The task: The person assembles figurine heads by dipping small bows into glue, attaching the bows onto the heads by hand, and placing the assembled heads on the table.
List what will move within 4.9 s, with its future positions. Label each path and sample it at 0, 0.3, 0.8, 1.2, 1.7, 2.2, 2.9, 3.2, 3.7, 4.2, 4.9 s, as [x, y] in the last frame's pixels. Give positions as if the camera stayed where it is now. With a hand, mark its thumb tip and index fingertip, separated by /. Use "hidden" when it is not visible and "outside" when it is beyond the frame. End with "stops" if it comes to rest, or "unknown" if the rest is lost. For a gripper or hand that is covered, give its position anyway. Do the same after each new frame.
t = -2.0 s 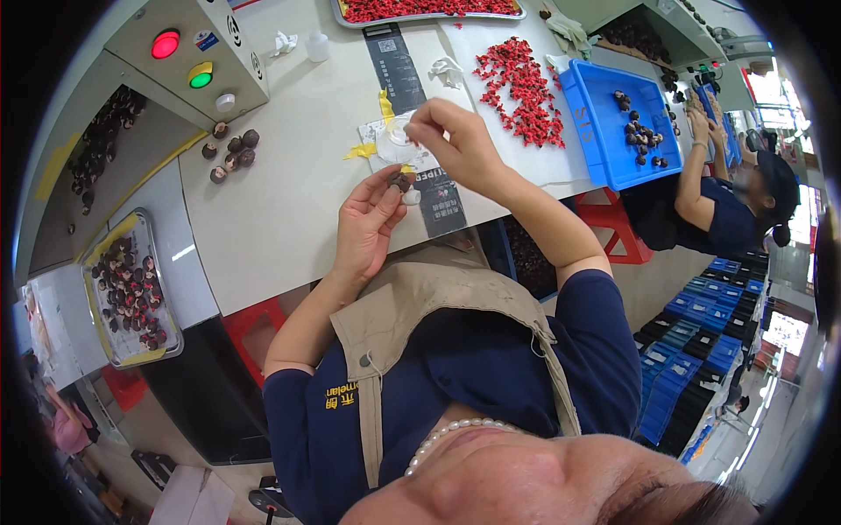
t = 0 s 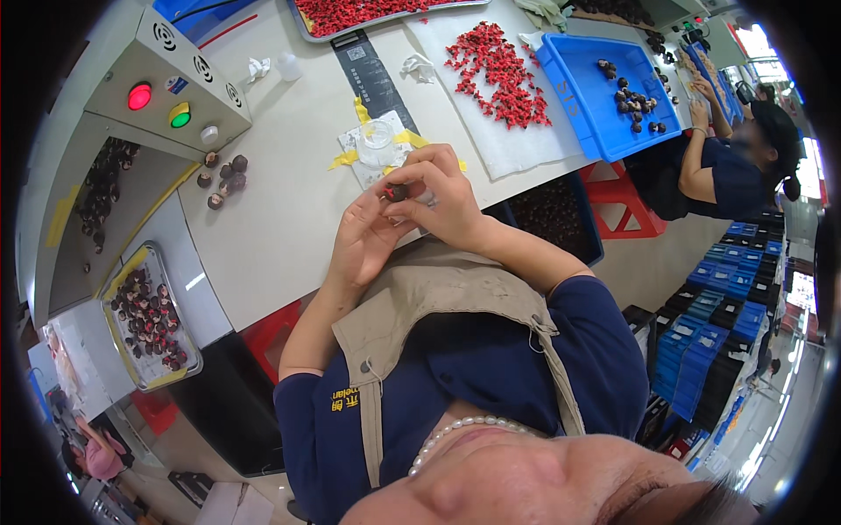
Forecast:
brown-haired figurine head: [397, 193] [409, 194] [158, 300] [139, 282] hidden hidden hidden hidden hidden hidden hidden
brown-haired figurine head: [215, 201] [215, 201] [215, 201] [215, 201] [208, 207] [343, 232] [367, 214] [373, 196] [383, 189] [380, 192] [379, 185]
small red bow: hidden hidden hidden hidden [482, 115] [393, 130] [379, 132] [379, 122] [386, 176] [383, 185] [388, 185]
left hand: [380, 191]/[402, 172] [391, 186]/[417, 173] [163, 293]/[153, 288] [144, 276]/[131, 274] [221, 209]/[210, 197] [334, 233]/[339, 211] [359, 219]/[368, 197] [366, 205]/[372, 180] [377, 194]/[380, 172] [381, 199]/[376, 175] [384, 194]/[374, 168]
right hand: [393, 206]/[396, 178] [405, 203]/[408, 177] [490, 108]/[491, 107] [481, 107]/[491, 98] [484, 104]/[480, 101] [397, 121]/[401, 120] [386, 123]/[387, 121] [389, 117]/[392, 114] [395, 169]/[399, 167] [389, 177]/[394, 173] [399, 175]/[403, 174]

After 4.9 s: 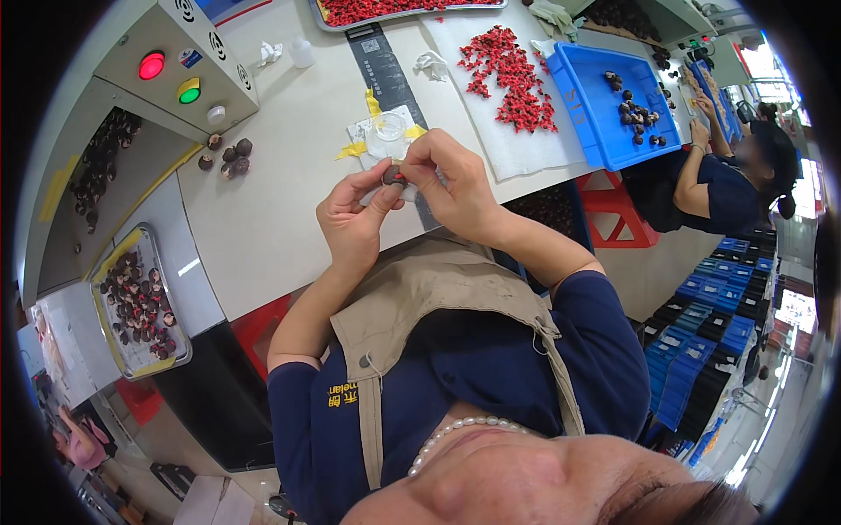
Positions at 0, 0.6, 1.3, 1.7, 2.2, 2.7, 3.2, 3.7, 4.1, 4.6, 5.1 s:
brown-haired figurine head: [393, 176] [399, 183] [204, 237] [136, 322] hidden hidden hidden hidden hidden hidden hidden
brown-haired figurine head: [206, 161] [206, 161] [206, 161] [206, 161] [205, 163] [268, 193] [342, 194] [366, 205] [365, 203] [382, 190] [391, 183]
small red bow: hidden hidden hidden hidden hidden [484, 99] [460, 135] [403, 130] [393, 128] [384, 127] [396, 173]
left hand: [395, 186]/[385, 160] [378, 171]/[409, 155] [198, 252]/[198, 221] [139, 312]/[127, 312] [208, 170]/[205, 151] [273, 197]/[262, 174] [347, 201]/[339, 171] [363, 208]/[368, 185] [362, 206]/[368, 183] [374, 194]/[378, 170] [392, 194]/[385, 167]
right hand: [411, 168]/[417, 167] [404, 192]/[412, 164] [483, 119]/[487, 114] [485, 94]/[485, 89] [488, 94]/[493, 91] [491, 102]/[486, 93] [469, 123]/[463, 119] [408, 124]/[410, 121] [402, 121]/[401, 118] [395, 118]/[394, 115] [402, 168]/[404, 166]

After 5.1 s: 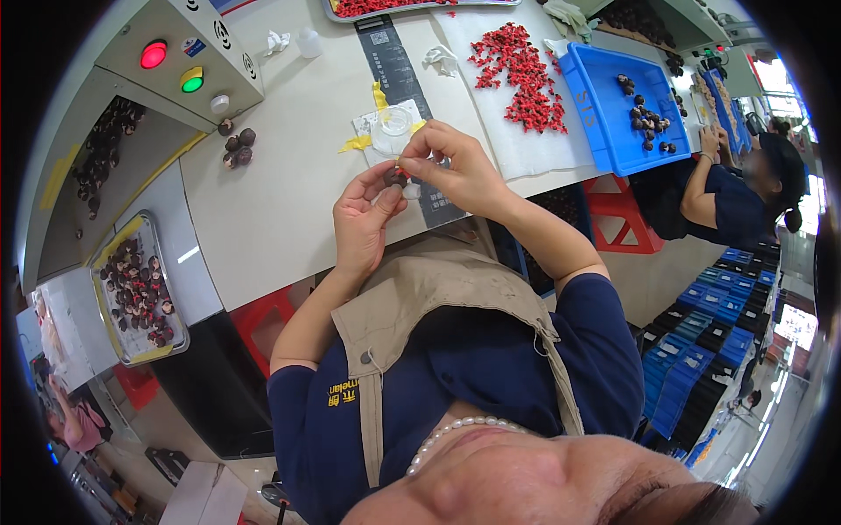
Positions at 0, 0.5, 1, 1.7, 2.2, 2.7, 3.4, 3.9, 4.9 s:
brown-haired figurine head: [394, 179] [393, 184] [394, 184] [326, 189] [133, 280] hidden hidden hidden hidden
brown-haired figurine head: [230, 159] [230, 159] [230, 159] [230, 159] [230, 159] [227, 162] [336, 180] [362, 197] [391, 177]
small red bow: [399, 169] [394, 179] [396, 184] [326, 184] hidden hidden hidden hidden hidden
small red bow: hidden hidden hidden hidden hidden [480, 84] [449, 116] [409, 115] [399, 172]
left hand: [395, 189]/[389, 162] [396, 192]/[390, 167] [396, 194]/[391, 173] [323, 193]/[319, 173] [135, 278]/[127, 277] [232, 165]/[226, 148] [326, 185]/[329, 160] [355, 196]/[363, 177] [388, 183]/[387, 160]
right hand: [406, 164]/[409, 162] [402, 172]/[402, 170] [402, 169]/[406, 168] [503, 95]/[501, 90] [499, 86]/[499, 78] [490, 82]/[488, 76] [452, 109]/[453, 108] [412, 106]/[418, 105] [401, 161]/[406, 158]

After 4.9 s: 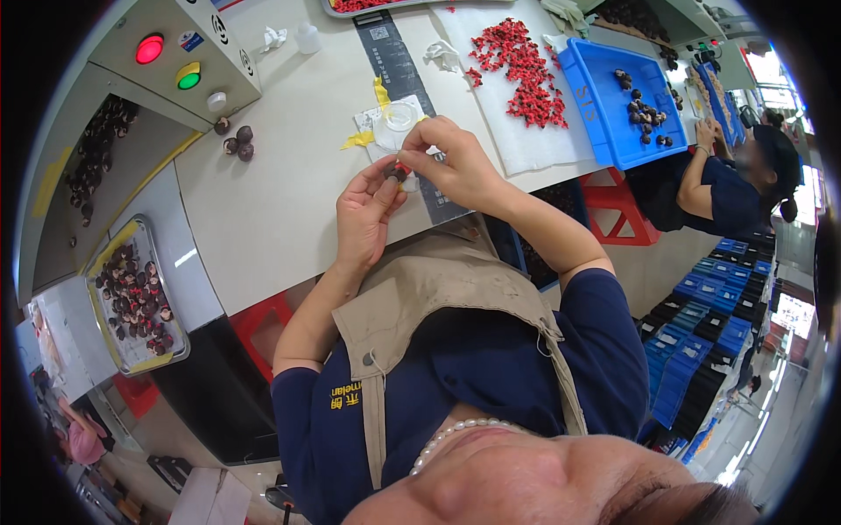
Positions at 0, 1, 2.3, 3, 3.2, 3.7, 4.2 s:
brown-haired figurine head: [394, 173] [404, 183] [123, 270] hidden hidden hidden hidden
brown-haired figurine head: [231, 146] [231, 146] [231, 146] [231, 157] [313, 188] [389, 194] [395, 173]
small red bow: hidden hidden hidden [471, 100] [425, 112] [403, 111] [407, 142]
left hand: [391, 180]/[390, 157] [403, 190]/[399, 171] [131, 271]/[120, 271] [241, 165]/[230, 152] [319, 197]/[312, 175] [386, 201]/[389, 178] [394, 182]/[390, 159]
right hand: [405, 157]/[410, 154] [416, 171]/[420, 171] [478, 64]/[478, 56] [476, 92]/[473, 91] [429, 102]/[435, 100] [405, 101]/[417, 102] [412, 129]/[419, 137]

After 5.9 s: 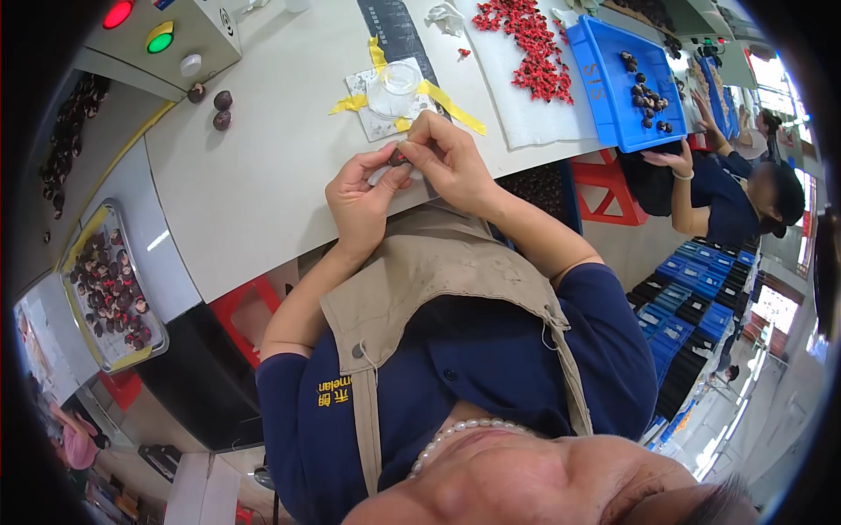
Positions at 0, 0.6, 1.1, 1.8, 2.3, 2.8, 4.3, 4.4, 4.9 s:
brown-haired figurine head: [397, 157] [392, 164] [389, 171] [386, 170] [389, 165] [389, 160] [133, 245] [113, 275] hidden
left hand: [400, 165]/[393, 143] [382, 163]/[415, 140] [389, 166]/[412, 146] [384, 162]/[411, 141] [385, 163]/[412, 136] [390, 161]/[397, 130] [145, 232]/[131, 230] [118, 265]/[106, 264] [129, 170]/[125, 156]
right hand: [403, 146]/[417, 149] [402, 178]/[407, 139] [404, 181]/[406, 149] [399, 180]/[404, 146] [409, 173]/[408, 138] [408, 179]/[409, 132] [481, 60]/[482, 57] [476, 48]/[477, 45] [466, 54]/[468, 46]

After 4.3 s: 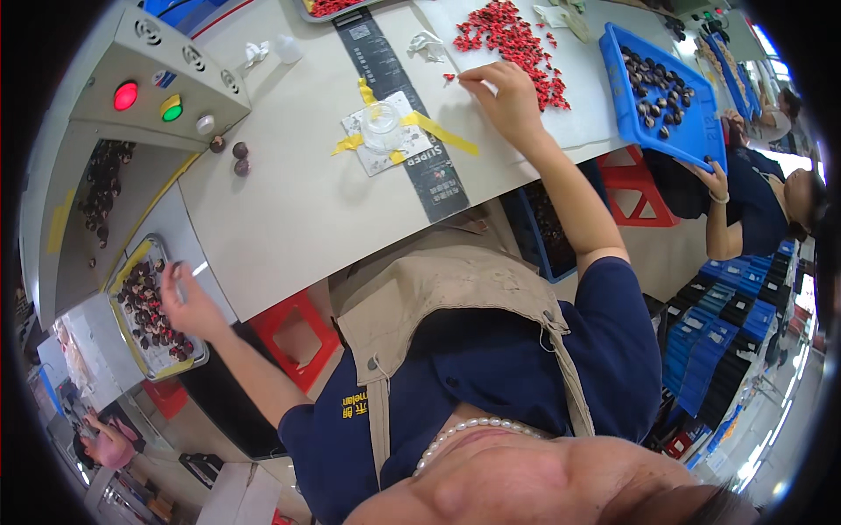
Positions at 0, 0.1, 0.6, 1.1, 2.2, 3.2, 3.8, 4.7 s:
brown-haired figurine head: [175, 273] [156, 299] hidden hidden hidden hidden hidden hidden
brown-haired figurine head: [218, 143] [218, 143] [218, 143] [198, 161] [356, 192] [374, 194] [381, 185] [376, 192]
small red bow: hidden hidden [457, 78] [465, 94] [436, 117] [393, 113] [392, 180] [390, 185]
left hand: [184, 264]/[172, 262] [161, 291]/[150, 290] [165, 211]/[161, 200] [211, 156]/[203, 146] [351, 193]/[360, 171] [362, 195]/[371, 167] [383, 194]/[376, 167] [383, 200]/[378, 172]
right hand: [467, 81]/[467, 78] [462, 70]/[464, 66] [454, 76]/[456, 68] [473, 81]/[456, 78] [438, 108]/[433, 110] [396, 104]/[401, 101] [403, 174]/[407, 168] [401, 172]/[401, 169]

